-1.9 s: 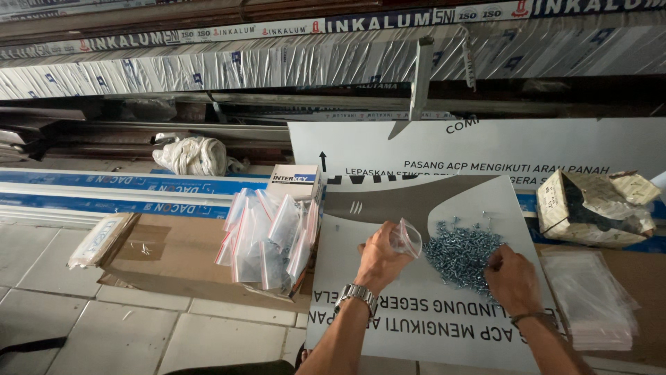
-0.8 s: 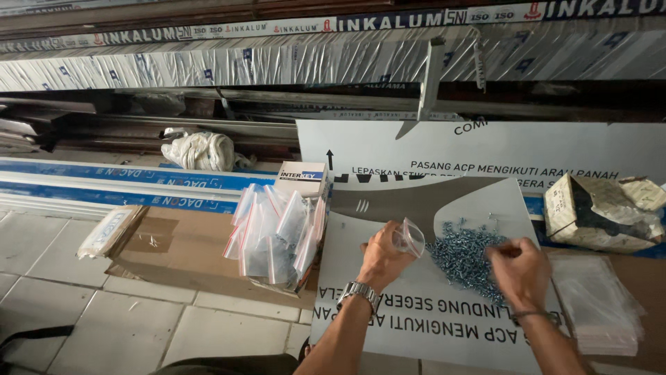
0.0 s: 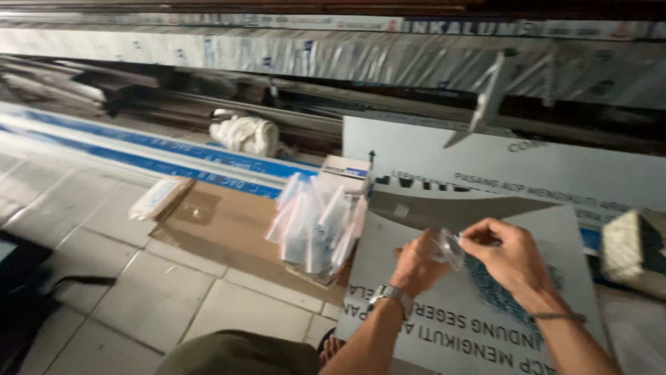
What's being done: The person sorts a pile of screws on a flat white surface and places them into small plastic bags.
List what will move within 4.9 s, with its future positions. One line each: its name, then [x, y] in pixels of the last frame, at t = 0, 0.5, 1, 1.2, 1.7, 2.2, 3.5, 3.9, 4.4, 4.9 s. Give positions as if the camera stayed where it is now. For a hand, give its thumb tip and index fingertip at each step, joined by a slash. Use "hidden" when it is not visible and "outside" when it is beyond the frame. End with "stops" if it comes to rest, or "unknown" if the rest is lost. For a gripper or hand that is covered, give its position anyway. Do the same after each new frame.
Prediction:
small silver-blue screw: [458, 236] [447, 252] hidden hidden hidden hidden hidden hidden hidden hidden
small silver-blue screw: hidden hidden hidden hidden hidden hidden hidden hidden [537, 247] [451, 246]
left hand: [449, 269]/[444, 243] [456, 262]/[446, 244] [455, 265]/[446, 240] [452, 267]/[442, 252] [464, 266]/[455, 244] [457, 267]/[451, 244] [466, 271]/[452, 246] [465, 272]/[453, 252] [463, 270]/[452, 251] [455, 268]/[447, 246]
right hand: [460, 243]/[463, 235] [452, 257]/[451, 260] [476, 248]/[476, 243] [514, 269]/[515, 267] [526, 299]/[537, 290] [537, 297]/[537, 295] [539, 301]/[540, 299] [535, 301]/[539, 303] [537, 255]/[540, 257] [456, 252]/[459, 251]

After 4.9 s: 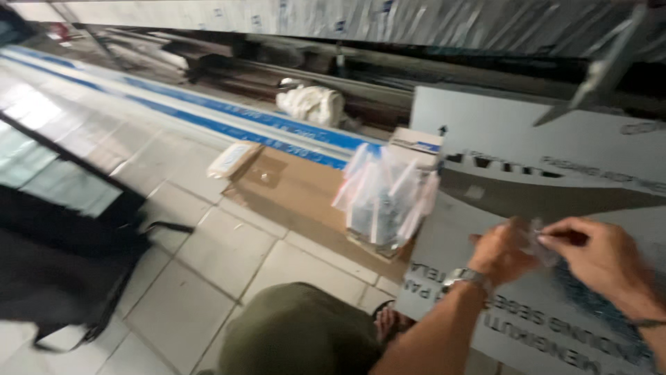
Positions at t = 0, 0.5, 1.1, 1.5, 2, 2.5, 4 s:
left hand: [539, 257]/[530, 233] [539, 255]/[531, 237] [552, 262]/[539, 235] [541, 265]/[530, 231] [540, 264]/[533, 234] [538, 263]/[530, 236] [534, 266]/[523, 239]
right hand: [543, 240]/[546, 240] [540, 243]/[539, 230] [641, 320]/[654, 314] [637, 317]/[630, 316] [638, 314]/[633, 315] [630, 314]/[632, 310] [634, 287]/[632, 285]

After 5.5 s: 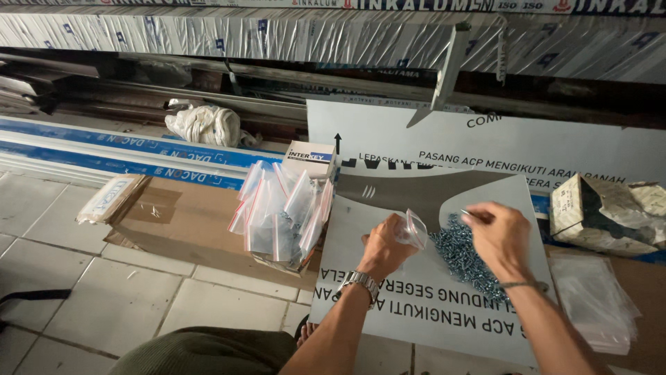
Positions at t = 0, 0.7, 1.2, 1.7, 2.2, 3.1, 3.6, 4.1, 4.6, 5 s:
small silver-blue screw: [464, 213] [414, 220] hidden hidden hidden hidden hidden hidden hidden hidden
small silver-blue screw: hidden hidden hidden hidden hidden hidden hidden [487, 226] [426, 217] hidden
left hand: [417, 251]/[407, 229] [418, 241]/[412, 226] [424, 238]/[416, 222] [427, 240]/[416, 220] [427, 239]/[414, 221] [427, 241]/[414, 222] [424, 240]/[412, 220] [423, 243]/[413, 223] [421, 237]/[410, 225] [418, 238]/[410, 230]
right hand: [465, 219]/[466, 213] [415, 224]/[417, 226] [425, 226]/[421, 228] [486, 260]/[498, 247] [496, 267]/[491, 266] [497, 272]/[491, 273] [493, 269]/[491, 267] [489, 229]/[491, 231] [428, 224]/[433, 223] [422, 228]/[421, 228]

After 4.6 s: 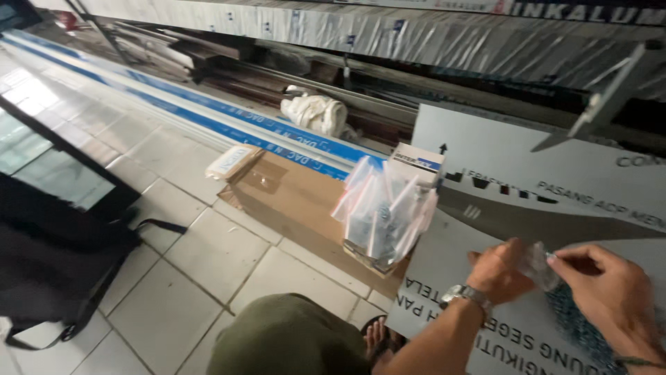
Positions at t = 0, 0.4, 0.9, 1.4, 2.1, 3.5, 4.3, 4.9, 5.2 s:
left hand: [538, 275]/[524, 258] [536, 276]/[523, 264] [543, 274]/[526, 261] [550, 289]/[534, 262] [548, 290]/[534, 263] [541, 289]/[528, 260] [543, 288]/[528, 264] [545, 292]/[533, 269] [536, 295]/[528, 259]
right hand: [550, 263]/[557, 265] [540, 266]/[537, 265] [588, 294]/[600, 287] [595, 349]/[609, 342] [603, 349]/[611, 341] [622, 327]/[612, 325] [612, 332]/[607, 318] [613, 323]/[610, 329] [635, 321]/[629, 316]

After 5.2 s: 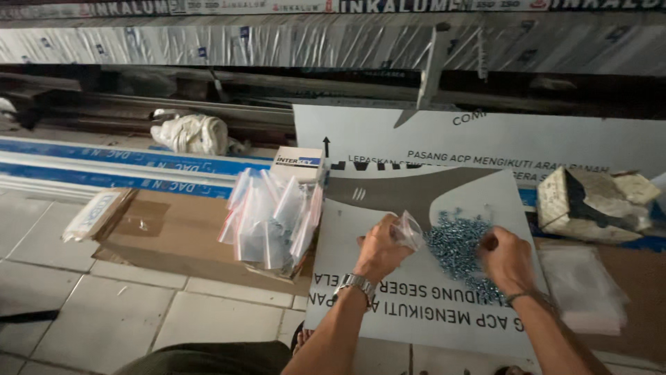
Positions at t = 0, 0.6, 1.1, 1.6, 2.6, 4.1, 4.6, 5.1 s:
small clear zip bag: [407, 232] [409, 231] [405, 230] [401, 229] [410, 221] [413, 209] stops
left hand: [412, 252]/[401, 223] [413, 252]/[401, 223] [409, 249]/[400, 221] [409, 241]/[398, 229] [414, 238]/[402, 212] [416, 223]/[406, 199] [419, 224]/[405, 199] [420, 228]/[402, 202]
right hand: [484, 247]/[480, 244] [481, 240]/[476, 236] [417, 217]/[411, 210] [405, 222]/[406, 220] [476, 241]/[485, 232] [486, 243]/[480, 243] [481, 241]/[477, 239] [481, 243]/[477, 247]

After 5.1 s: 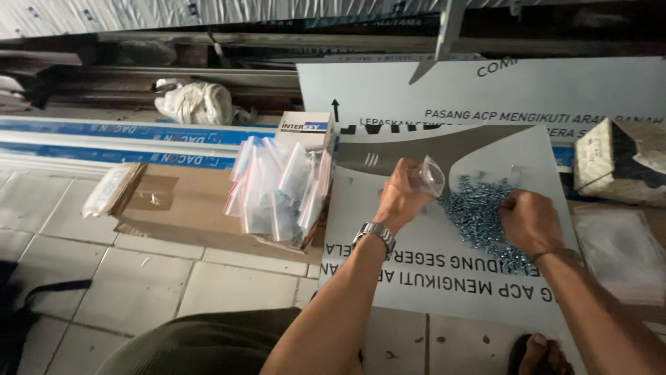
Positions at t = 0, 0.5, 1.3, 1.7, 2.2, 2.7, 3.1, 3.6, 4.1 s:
left hand: [440, 196]/[420, 169] [438, 194]/[421, 171] [438, 197]/[420, 173] [437, 198]/[420, 174] [438, 199]/[421, 176] [437, 200]/[419, 173] [438, 196]/[419, 172] [443, 201]/[414, 172] [469, 192]/[430, 154]
right hand: [507, 211]/[502, 215] [504, 213]/[503, 212] [495, 215]/[493, 208] [502, 217]/[497, 211] [504, 215]/[500, 216] [508, 223]/[500, 219] [501, 224]/[500, 220] [465, 176]/[463, 180] [457, 181]/[457, 181]

